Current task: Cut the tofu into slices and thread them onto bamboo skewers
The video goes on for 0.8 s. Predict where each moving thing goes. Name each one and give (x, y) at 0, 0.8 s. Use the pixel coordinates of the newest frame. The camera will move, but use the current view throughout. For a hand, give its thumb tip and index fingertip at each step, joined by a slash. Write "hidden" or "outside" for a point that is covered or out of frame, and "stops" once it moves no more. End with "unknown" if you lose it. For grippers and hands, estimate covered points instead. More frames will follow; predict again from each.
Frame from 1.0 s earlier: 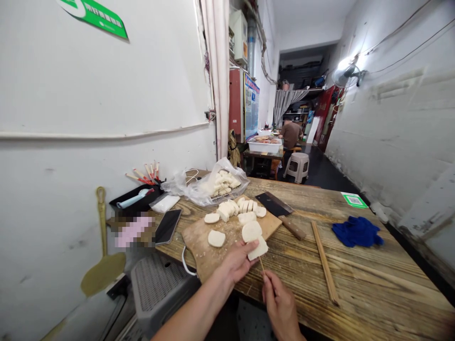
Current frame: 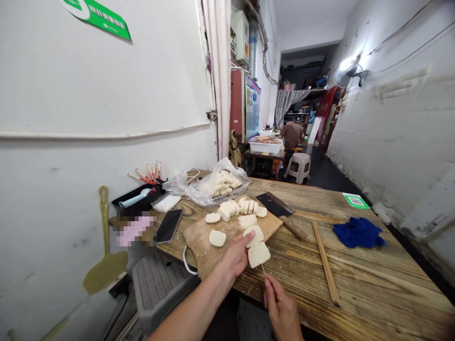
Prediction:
left hand: (254, 231)/(256, 231) (245, 221)/(248, 223)

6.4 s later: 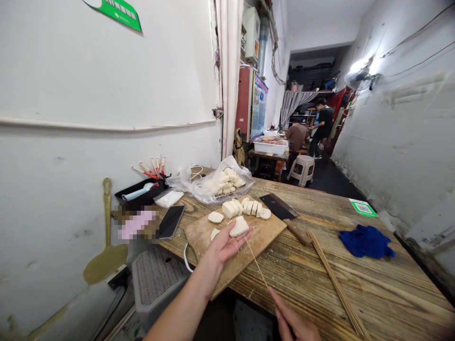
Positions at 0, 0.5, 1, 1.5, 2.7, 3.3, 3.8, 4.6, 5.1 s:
bamboo skewer: (257, 264) (258, 265) (260, 267) (265, 269) hidden (277, 258) (272, 260) (258, 262) (261, 264)
white tofu slice: (239, 227) (241, 230) (245, 233) (254, 239) (258, 245) (275, 254) (270, 258) (261, 271) (264, 272)
white tofu slice: hidden hidden hidden hidden (228, 209) (228, 209) (236, 204) (243, 226) (250, 232)
left hand: (236, 221)/(243, 222) (241, 226)/(243, 225) (247, 231)/(250, 229) (256, 238)/(258, 234) (257, 237)/(258, 235) (239, 213)/(230, 198) (240, 211)/(233, 199) (240, 222)/(244, 218) (250, 231)/(252, 226)

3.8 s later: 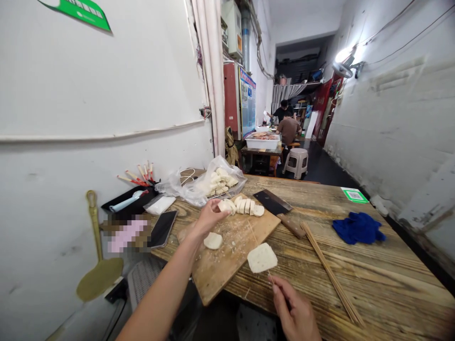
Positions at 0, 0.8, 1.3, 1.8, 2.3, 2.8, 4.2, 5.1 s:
bamboo skewer: (263, 260) (250, 263) (253, 265) (260, 266) (266, 261) (265, 262) (251, 272) (253, 264)
white tofu slice: (262, 258) (253, 273) (256, 273) (260, 265) (266, 259) (265, 261) (252, 273) (253, 264)
white tofu slice: (225, 207) (231, 228) (238, 234) (251, 242) (259, 239) (257, 240) (242, 253) (245, 245)
white tofu slice: (208, 220) (208, 220) (208, 220) (208, 220) (208, 220) (208, 220) (233, 226) (240, 227)
left hand: (230, 213)/(223, 201) (230, 224)/(234, 219) (240, 232)/(242, 226) (254, 240)/(257, 235) (214, 232)/(213, 225) (204, 218)/(204, 205) (230, 221)/(236, 220) (236, 218)/(243, 220)
right hand: (276, 292)/(269, 279) (268, 308)/(259, 293) (271, 306)/(261, 295) (272, 298)/(263, 287) (278, 292)/(271, 278) (277, 292)/(270, 283) (265, 301)/(257, 294) (266, 293)/(258, 285)

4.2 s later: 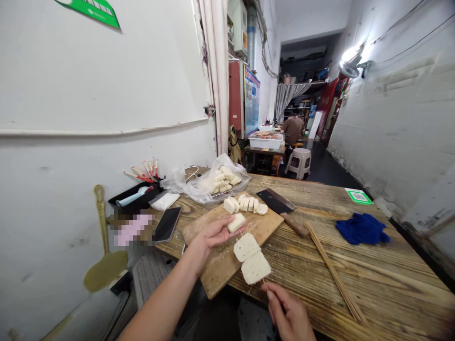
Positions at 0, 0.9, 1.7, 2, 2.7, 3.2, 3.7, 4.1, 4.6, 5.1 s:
bamboo skewer: (255, 267) (258, 259) (258, 242) (254, 247) (253, 256) (252, 251) (242, 239) (233, 192) hidden hidden
white tofu slice: (256, 268) (258, 259) (261, 254) (257, 260) (256, 265) (255, 260) (239, 236) (229, 188) hidden hidden
white tofu slice: (247, 248) (250, 240) (254, 228) (250, 234) (248, 243) (248, 242) (230, 222) (223, 181) hidden hidden
white tofu slice: (237, 223) (245, 224) (252, 213) (245, 219) (243, 224) (243, 225) (224, 209) (217, 175) hidden hidden
white tofu slice: (216, 237) (216, 237) (216, 237) (216, 237) (216, 237) (216, 237) (216, 237) (216, 237) (216, 237) (203, 195)
left hand: (235, 218)/(240, 217) (240, 214)/(248, 217) (265, 247)/(267, 247) (251, 232)/(253, 232) (244, 221)/(244, 220) (230, 214)/(242, 217) (226, 212)/(230, 211) (211, 214)/(211, 209) (213, 242)/(216, 229) (218, 235)/(220, 221)
right hand: (269, 295)/(261, 288) (270, 288)/(262, 280) (266, 273)/(261, 283) (264, 278)/(261, 290) (263, 284)/(259, 294) (261, 276)/(257, 281) (254, 253)/(248, 258) (238, 199)/(235, 204) (219, 180)/(222, 181) (260, 200)/(261, 202)

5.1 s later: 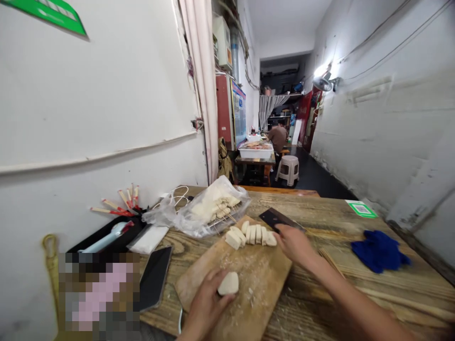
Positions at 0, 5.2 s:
white tofu slice: (228, 283) (252, 270)
left hand: (232, 296)/(231, 272) (249, 267)/(248, 263)

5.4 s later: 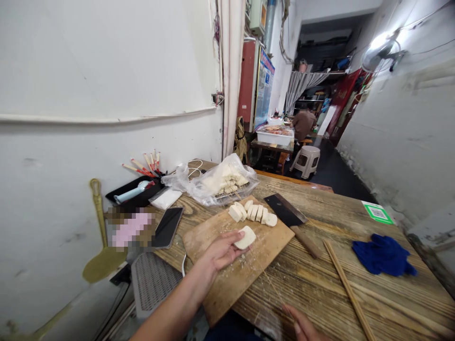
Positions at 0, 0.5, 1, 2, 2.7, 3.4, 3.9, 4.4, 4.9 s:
white tofu slice: (245, 238) (264, 259) (272, 268) (269, 278) (270, 287) stops
bamboo skewer: hidden (270, 276) (270, 264) (266, 273) (257, 266) stops
white tofu slice: (234, 214) (234, 214) (235, 218) (238, 225) (239, 224) (238, 225) (237, 226) (238, 227) (244, 233)
left hand: (243, 235)/(244, 232) (265, 255)/(265, 249) unknown

